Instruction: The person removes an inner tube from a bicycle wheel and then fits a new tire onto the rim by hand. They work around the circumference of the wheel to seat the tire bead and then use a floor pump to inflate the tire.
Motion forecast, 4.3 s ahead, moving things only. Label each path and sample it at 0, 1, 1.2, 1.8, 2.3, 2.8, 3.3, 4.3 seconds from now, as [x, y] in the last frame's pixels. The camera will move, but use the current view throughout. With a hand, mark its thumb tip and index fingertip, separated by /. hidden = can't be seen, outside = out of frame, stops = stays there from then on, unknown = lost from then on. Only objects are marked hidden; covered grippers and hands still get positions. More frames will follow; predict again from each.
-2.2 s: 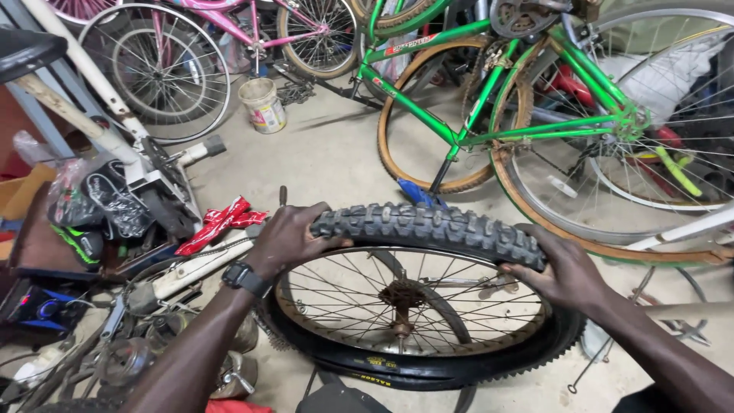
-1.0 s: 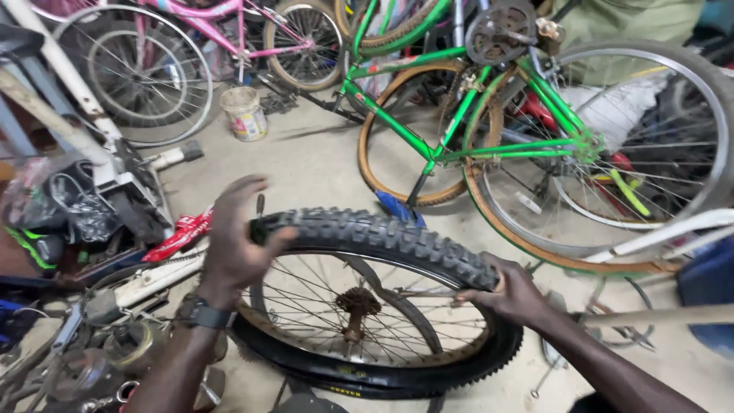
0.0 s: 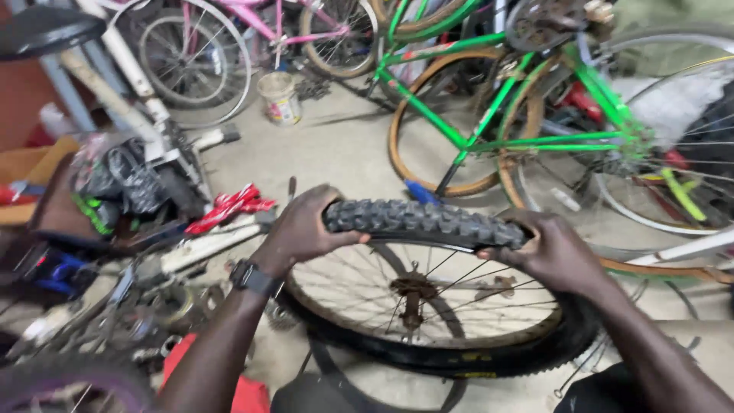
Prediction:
bicycle wheel with black knobby tire: [427, 290] [406, 278] [405, 279] [390, 284] [389, 282] [379, 274] [370, 280] [429, 288]
left hand: [360, 244]/[343, 209] [324, 248]/[315, 214] [317, 251]/[306, 221] [299, 254]/[282, 229] [290, 256]/[269, 236] [279, 250]/[262, 229] [248, 253]/[232, 237] [500, 280]/[483, 252]
right hand: [496, 262]/[499, 231] [514, 254]/[524, 221] [507, 247]/[514, 231] [515, 258]/[521, 229] [501, 253]/[509, 243] [513, 261]/[517, 241] [498, 262]/[507, 242] [479, 212]/[477, 202]

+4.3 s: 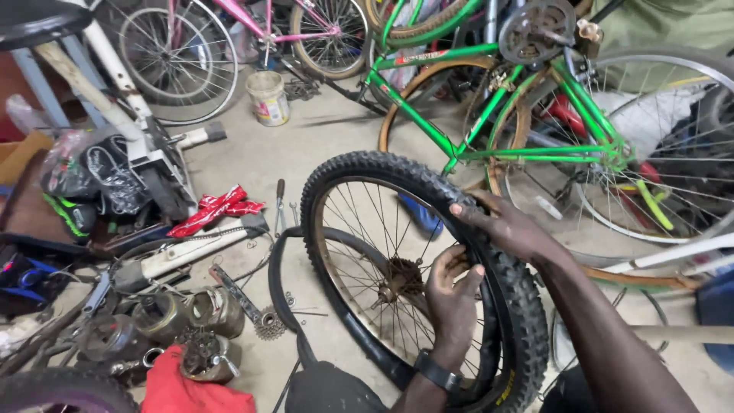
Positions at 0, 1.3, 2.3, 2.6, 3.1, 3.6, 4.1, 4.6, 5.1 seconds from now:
bicycle wheel with black knobby tire: [415, 285] [427, 286] [390, 278] [397, 264] [393, 259] [387, 252] [385, 257] [374, 252] [383, 248]
left hand: [480, 276]/[464, 251] outside/[504, 394] [376, 222]/[359, 194] [370, 224]/[349, 198] [374, 229]/[338, 209] [352, 222]/[327, 198] [350, 223]/[328, 160] [402, 216]/[374, 177] [381, 216]/[362, 185]
right hand: [460, 213]/[458, 205] [455, 209]/[462, 210] [436, 233]/[413, 190] [438, 232]/[444, 185] [455, 228]/[475, 221] [489, 240]/[502, 215] [474, 240]/[491, 216] [486, 268]/[492, 245] [482, 271]/[495, 237]

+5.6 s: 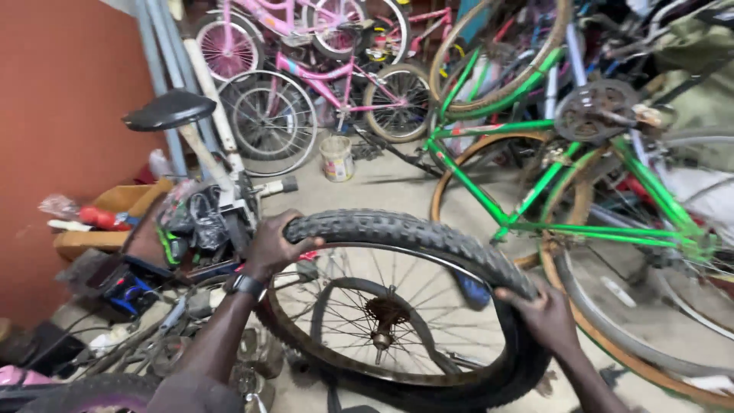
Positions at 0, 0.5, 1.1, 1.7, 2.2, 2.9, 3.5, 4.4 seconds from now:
bicycle wheel with black knobby tire: [396, 312] [410, 331] [398, 342] [396, 338] [394, 326] [396, 314] stops
left hand: [322, 240]/[307, 233] [415, 334]/[409, 306] [454, 331]/[450, 317] [494, 382]/[487, 342] outside [436, 323]/[438, 313] [393, 272]/[375, 247] [481, 353]/[459, 320]
right hand: [501, 296]/[508, 282] [456, 279]/[463, 245] [458, 309]/[468, 279] [445, 334]/[475, 288] [439, 316]/[473, 310] [454, 310]/[477, 280] [473, 340]/[508, 294] [475, 303]/[478, 279]

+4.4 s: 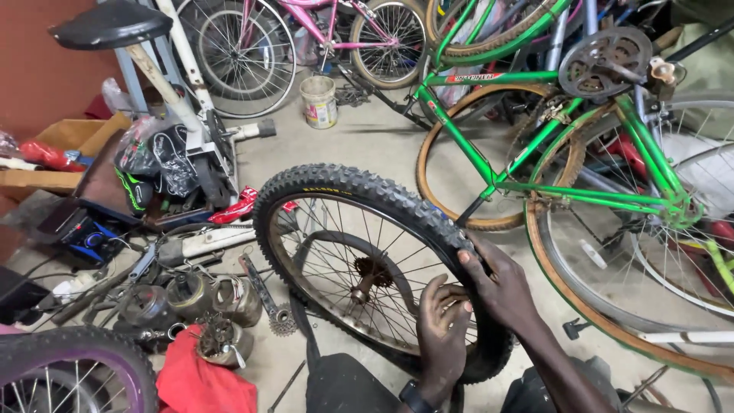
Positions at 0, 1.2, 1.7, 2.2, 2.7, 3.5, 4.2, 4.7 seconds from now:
bicycle wheel with black knobby tire: [378, 273] [385, 276] [376, 261] [390, 270] [385, 270] [385, 276] [384, 266] [389, 292]
left hand: [469, 309]/[446, 277] [459, 243]/[458, 192] [418, 225]/[411, 191] [447, 316]/[444, 288] [464, 358]/[453, 329] outside/[445, 376] [456, 403]/[440, 369] [372, 238]/[367, 173]
right hand: [465, 259]/[467, 235] [460, 265]/[477, 249] [463, 296]/[486, 292] [450, 248]/[470, 251] [446, 270]/[474, 265] [442, 277]/[457, 267] [449, 294]/[481, 248] [464, 289]/[467, 242]

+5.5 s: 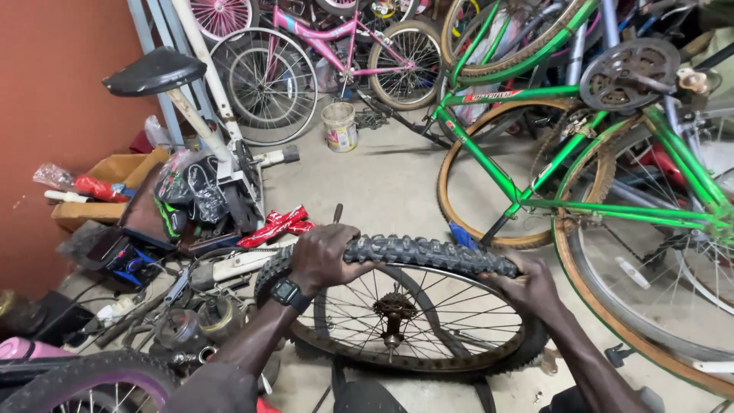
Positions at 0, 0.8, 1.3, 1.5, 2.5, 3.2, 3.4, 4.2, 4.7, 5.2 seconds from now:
bicycle wheel with black knobby tire: [398, 307] [404, 311] [394, 302] [407, 293] [393, 296] [394, 290] [394, 287] [397, 281] [421, 321] [423, 323]
left hand: [375, 263]/[358, 236] [365, 260]/[350, 235] [468, 273]/[443, 240] [436, 258]/[418, 229] [430, 257]/[402, 229] [410, 246]/[389, 215] [408, 243]/[388, 211] [398, 241]/[384, 210] [336, 261]/[322, 243] [465, 275]/[480, 291]
right hand: [484, 279]/[487, 262] [503, 294]/[516, 294] [507, 307]/[519, 294] [501, 294]/[531, 301] [498, 276]/[512, 267] [511, 305]/[524, 289] [516, 314]/[525, 286] [530, 327]/[532, 296] [518, 302]/[526, 265] [481, 295]/[491, 249]

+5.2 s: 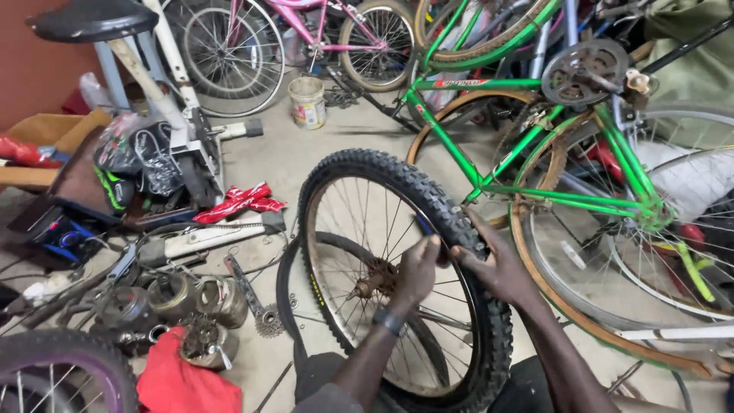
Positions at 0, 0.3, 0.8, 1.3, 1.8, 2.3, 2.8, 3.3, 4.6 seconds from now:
bicycle wheel with black knobby tire: [399, 282] [401, 295] [397, 289] [395, 276] [393, 273] [392, 276] [396, 286] [410, 273] [449, 236]
left hand: [438, 236]/[450, 251] [427, 251]/[445, 257] [428, 245]/[430, 236] [451, 241]/[451, 228] [447, 242]/[446, 228] [443, 244]/[441, 236] [425, 251]/[426, 236] [456, 232]/[415, 200] [434, 213]/[422, 181]
right hand: [455, 252]/[463, 209] [440, 247]/[458, 213] [448, 240]/[463, 209] [469, 230]/[480, 203] [464, 230]/[475, 200] [456, 236]/[469, 206] [433, 242]/[455, 230] [448, 232]/[432, 213] [430, 225]/[430, 212]

